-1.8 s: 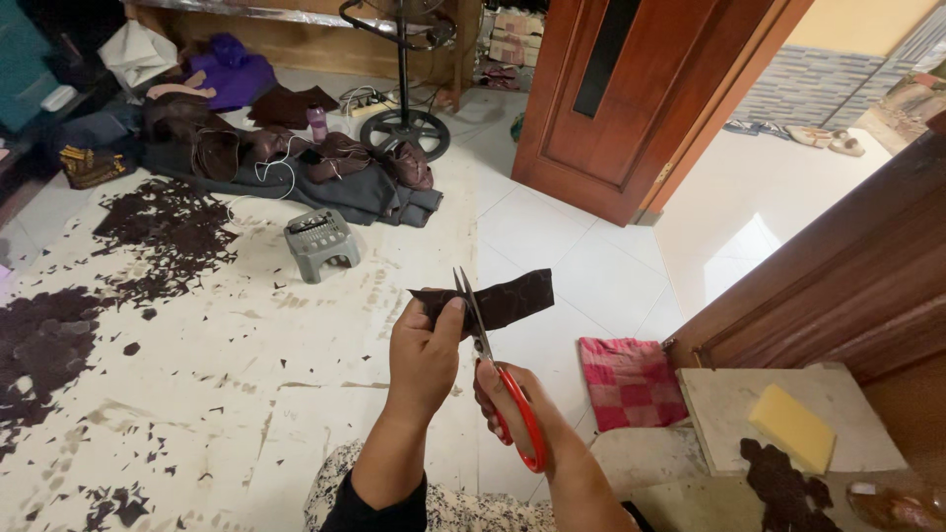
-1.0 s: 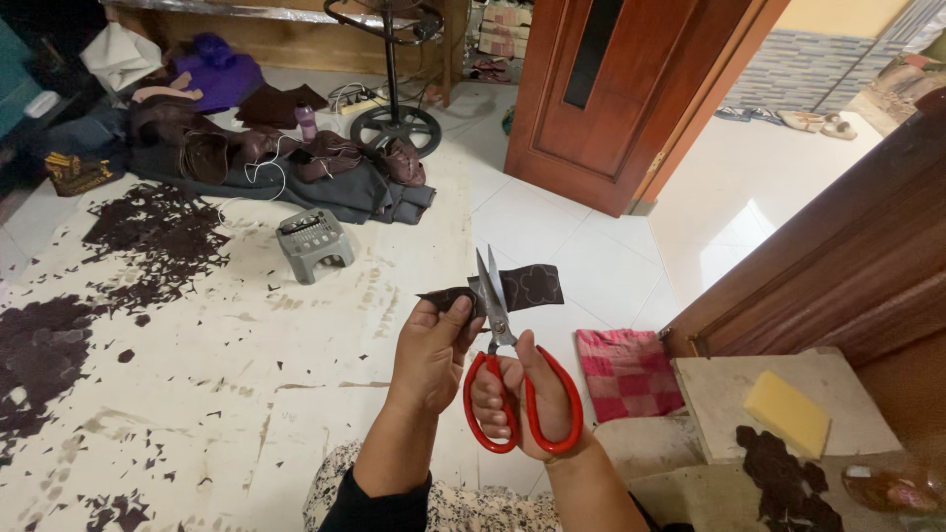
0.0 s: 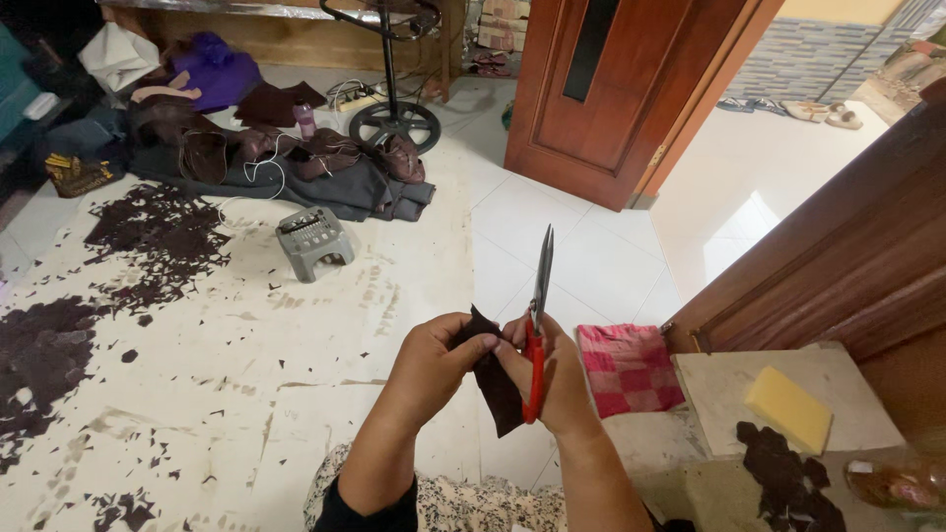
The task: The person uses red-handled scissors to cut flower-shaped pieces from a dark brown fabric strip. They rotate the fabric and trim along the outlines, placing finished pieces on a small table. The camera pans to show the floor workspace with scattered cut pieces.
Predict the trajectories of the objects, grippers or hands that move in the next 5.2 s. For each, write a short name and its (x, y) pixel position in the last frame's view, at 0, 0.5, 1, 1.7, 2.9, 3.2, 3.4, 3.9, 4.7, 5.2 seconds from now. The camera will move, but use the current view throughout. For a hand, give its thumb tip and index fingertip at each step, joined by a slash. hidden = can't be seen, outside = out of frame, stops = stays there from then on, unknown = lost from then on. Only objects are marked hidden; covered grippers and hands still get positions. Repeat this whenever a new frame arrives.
red-handled scissors: (537, 327) (563, 294) (557, 295) (493, 354) stops
dark brown fabric strip: (497, 383) (495, 344) (432, 324) (401, 306) (396, 308) (392, 296) (385, 295) (386, 297) (400, 307) (405, 312)
small dark brown fabric piece: (477, 325) (495, 282) (486, 287) (447, 280) (440, 279) (440, 284) (435, 286) (438, 288) (452, 296) (455, 294)
left hand: (490, 337)/(495, 337) (485, 329)/(481, 301) (443, 301)/(461, 286) (448, 299)/(442, 285) (442, 295)/(437, 283) (439, 298)/(434, 277) (437, 301)/(433, 275) (438, 302)/(430, 274) (449, 311)/(444, 303) (454, 311)/(439, 310)
right hand: (498, 345)/(516, 343) (509, 307)/(534, 310) (502, 309)/(521, 312) (457, 363)/(476, 381) (467, 352)/(476, 390) (471, 355)/(487, 394) (472, 356)/(490, 395) (466, 362)/(482, 397) (474, 362)/(482, 394) (478, 354)/(479, 389)

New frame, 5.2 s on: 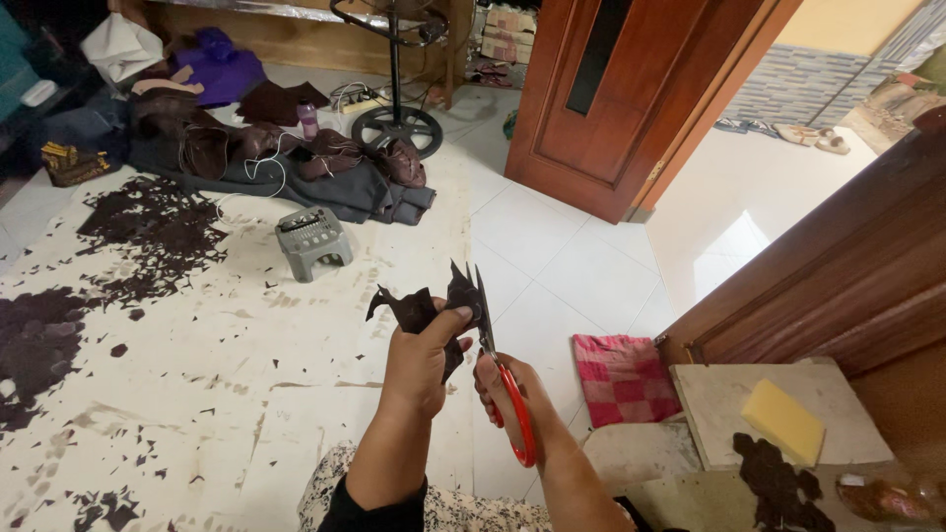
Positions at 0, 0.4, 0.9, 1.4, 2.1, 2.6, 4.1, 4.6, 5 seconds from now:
dark brown fabric strip: (414, 312) (415, 309) (420, 316) (415, 311) (401, 309) (395, 304) (398, 306) (403, 310) (394, 312)
small dark brown fabric piece: (464, 296) (460, 294) (461, 293) (457, 292) (446, 298) (442, 293) (449, 294) (452, 296) (440, 295)
left hand: (462, 312)/(448, 311) (461, 309)/(459, 300) (466, 306)/(463, 304) (458, 304)/(457, 298) (447, 307)/(445, 297) (443, 300)/(436, 285) (447, 303)/(437, 285) (454, 305)/(443, 286) (441, 303)/(428, 287)
right hand: (486, 355)/(484, 391) (485, 352)/(485, 392) (485, 351)/(484, 392) (485, 356)/(486, 396) (467, 373)/(473, 408) (480, 366)/(477, 402) (476, 360)/(479, 401) (478, 357)/(475, 397) (464, 376)/(461, 388)

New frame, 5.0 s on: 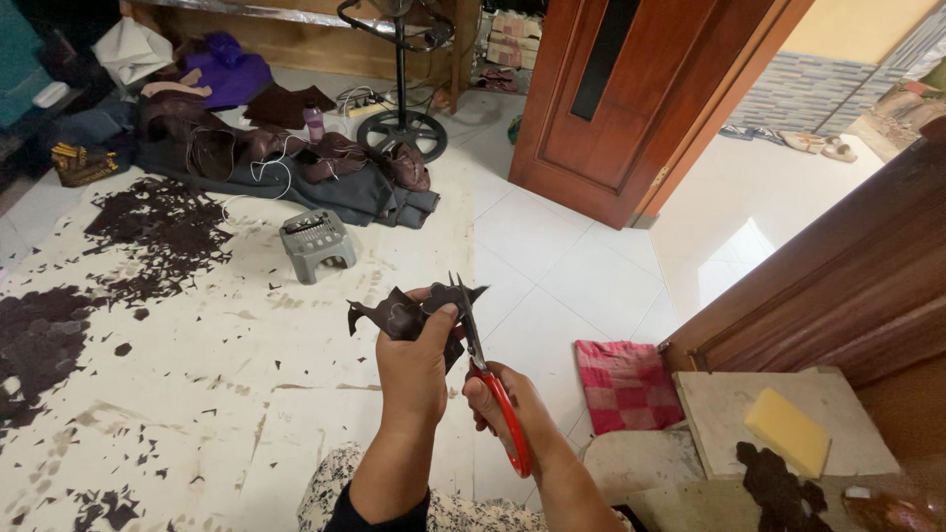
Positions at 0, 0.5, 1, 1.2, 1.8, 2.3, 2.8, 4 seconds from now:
dark brown fabric strip: (399, 316) (394, 315) (404, 314) (405, 316) (403, 309) (418, 313) (425, 315) (417, 307)
small dark brown fabric piece: (445, 300) (440, 295) (450, 301) (451, 302) (449, 305) (467, 309) (472, 308) (457, 312)
left hand: (446, 308)/(434, 292) (443, 305)/(431, 291) (451, 310)/(441, 296) (454, 310)/(441, 297) (453, 314)/(444, 299) (463, 316)/(461, 314) (469, 317)/(465, 317) (457, 311)/(458, 310)
right hand: (469, 382)/(465, 394) (474, 372)/(472, 405) (474, 372)/(473, 399) (480, 369)/(478, 402) (478, 376)/(489, 407) (496, 369)/(492, 404) (492, 362)/(493, 399) (484, 371)/(490, 406)

